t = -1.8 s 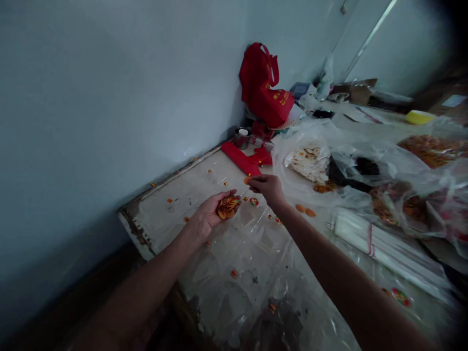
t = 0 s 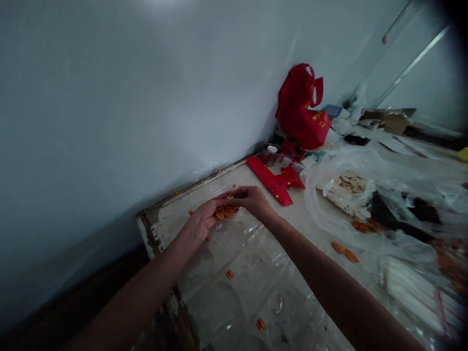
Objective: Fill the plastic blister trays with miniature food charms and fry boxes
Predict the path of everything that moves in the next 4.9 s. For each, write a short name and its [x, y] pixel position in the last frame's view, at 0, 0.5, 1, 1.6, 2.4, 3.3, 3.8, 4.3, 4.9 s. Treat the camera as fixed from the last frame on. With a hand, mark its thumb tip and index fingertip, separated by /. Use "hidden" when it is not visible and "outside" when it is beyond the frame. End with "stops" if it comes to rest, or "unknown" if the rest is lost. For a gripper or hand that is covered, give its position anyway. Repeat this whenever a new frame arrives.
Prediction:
handful of orange pizza charms: [225, 211] [209, 200] [198, 204] [166, 230] [167, 235] [190, 241] [187, 263] [211, 274] [236, 279]
round pizza charm: hidden hidden hidden hidden [206, 198] [201, 221] [217, 250] [218, 248] [219, 246]
left hand: [233, 202]/[236, 191] [213, 190]/[213, 186] [205, 193]/[203, 188] [166, 217]/[166, 210] [172, 221]/[174, 215] [194, 217]/[193, 220] [201, 238]/[202, 236] [224, 251]/[226, 251] [241, 265]/[242, 246]
right hand: [227, 201]/[229, 198] [229, 176]/[230, 174] [215, 176]/[217, 183] [185, 198]/[182, 200] [204, 199]/[207, 199] [206, 220]/[208, 220] [217, 241]/[223, 237] [249, 278]/[254, 286] [247, 274]/[256, 285]

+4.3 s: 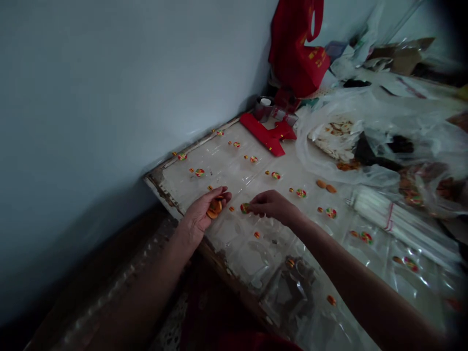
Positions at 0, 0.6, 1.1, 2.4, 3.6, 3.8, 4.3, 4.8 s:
handful of orange pizza charms: [215, 207] [235, 207] [253, 210] [291, 265] [346, 326] [342, 324] [334, 318] [345, 292]
round pizza charm: hidden [241, 202] [266, 238] hidden [270, 235] stops
round pizza charm: hidden hidden hidden hidden [394, 329] [386, 323] [369, 312] hidden
left hand: [223, 191]/[225, 190] [238, 197]/[238, 184] [253, 192]/[261, 192] [282, 221]/[310, 233] [401, 338]/[374, 305] [402, 307]/[385, 286] [390, 328]/[375, 309] [351, 248]/[374, 271]
right hand: [244, 205]/[249, 211] [242, 200]/[250, 209] [276, 249]/[272, 253] [306, 264]/[312, 264] [417, 349]/[393, 312] [419, 316]/[397, 292] [368, 306]/[362, 301] [355, 302]/[344, 300]

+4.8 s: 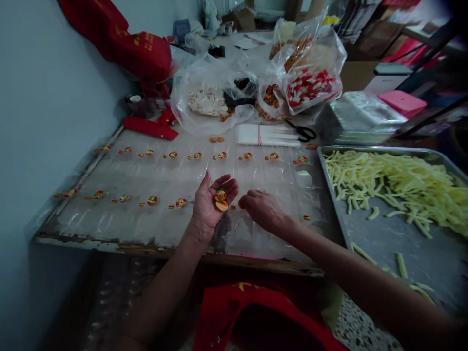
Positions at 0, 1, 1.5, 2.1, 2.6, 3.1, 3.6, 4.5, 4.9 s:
handful of orange pizza charms: [221, 201] [264, 203] [272, 197] hidden hidden hidden hidden hidden hidden
round pizza charm: hidden hidden hidden [291, 187] [290, 179] [249, 161] [203, 131] [202, 140] [203, 139]
left hand: [209, 172]/[228, 176] [263, 202]/[266, 191] [288, 202]/[280, 188] [304, 196]/[291, 179] [298, 185]/[292, 175] [258, 166]/[248, 159] [205, 134]/[202, 131] [197, 136]/[197, 136] [205, 141]/[203, 139]
right hand: [246, 202]/[244, 206] [285, 214]/[283, 217] [283, 196]/[281, 196] [320, 221]/[318, 223] [306, 184]/[299, 178] [252, 162]/[252, 165] [203, 133]/[204, 132] [221, 125]/[220, 126] [257, 143]/[257, 145]

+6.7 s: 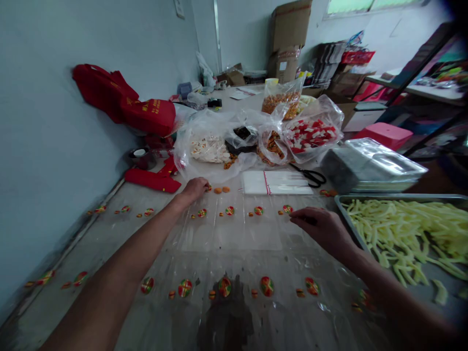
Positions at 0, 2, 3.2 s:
left hand: [207, 189]/[208, 189] [230, 181]/[224, 180] [208, 184]/[203, 183]
right hand: [293, 218]/[290, 217] [382, 264]/[368, 257] [442, 292]/[425, 286]

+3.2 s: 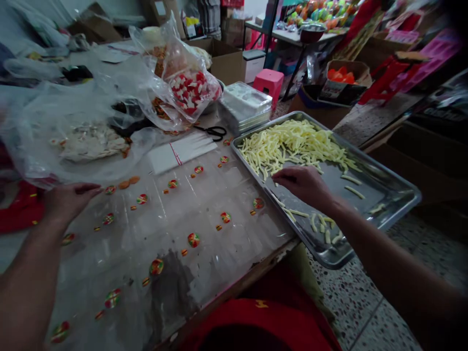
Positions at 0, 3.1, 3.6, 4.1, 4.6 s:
handful of fried egg charms: hidden hidden hidden [29, 142] [163, 181]
left hand: [101, 187]/[97, 188] [70, 122]/[64, 122] unknown

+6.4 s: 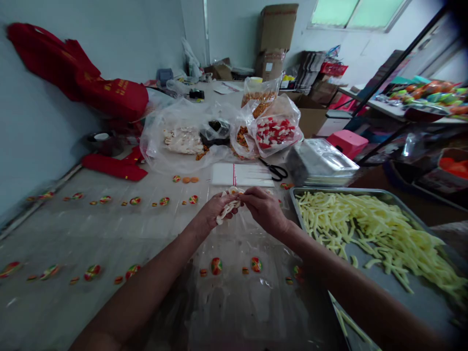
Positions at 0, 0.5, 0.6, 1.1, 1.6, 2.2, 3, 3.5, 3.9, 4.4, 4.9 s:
handful of fried egg charms: [229, 205] [228, 202] [230, 198] [230, 202] [215, 204] [217, 206] [181, 213] [170, 235] [165, 224] [168, 225] [154, 211]
left hand: [242, 194]/[240, 199] [244, 199]/[238, 201] [242, 200]/[235, 202] [243, 202]/[237, 206] [229, 198]/[224, 203] [232, 199]/[228, 202] [187, 204]/[198, 196] [186, 226]/[198, 218] [180, 204]/[181, 209] [186, 209]/[186, 210] [161, 200]/[168, 193]
right hand: [246, 201]/[237, 200] [241, 197]/[243, 200] [239, 197]/[243, 201] [239, 202]/[244, 205] [244, 189]/[243, 186] [237, 183]/[237, 185] [214, 188]/[217, 187] [169, 203]/[173, 208] [173, 194]/[182, 200] [181, 199]/[187, 201] [181, 186]/[186, 187]

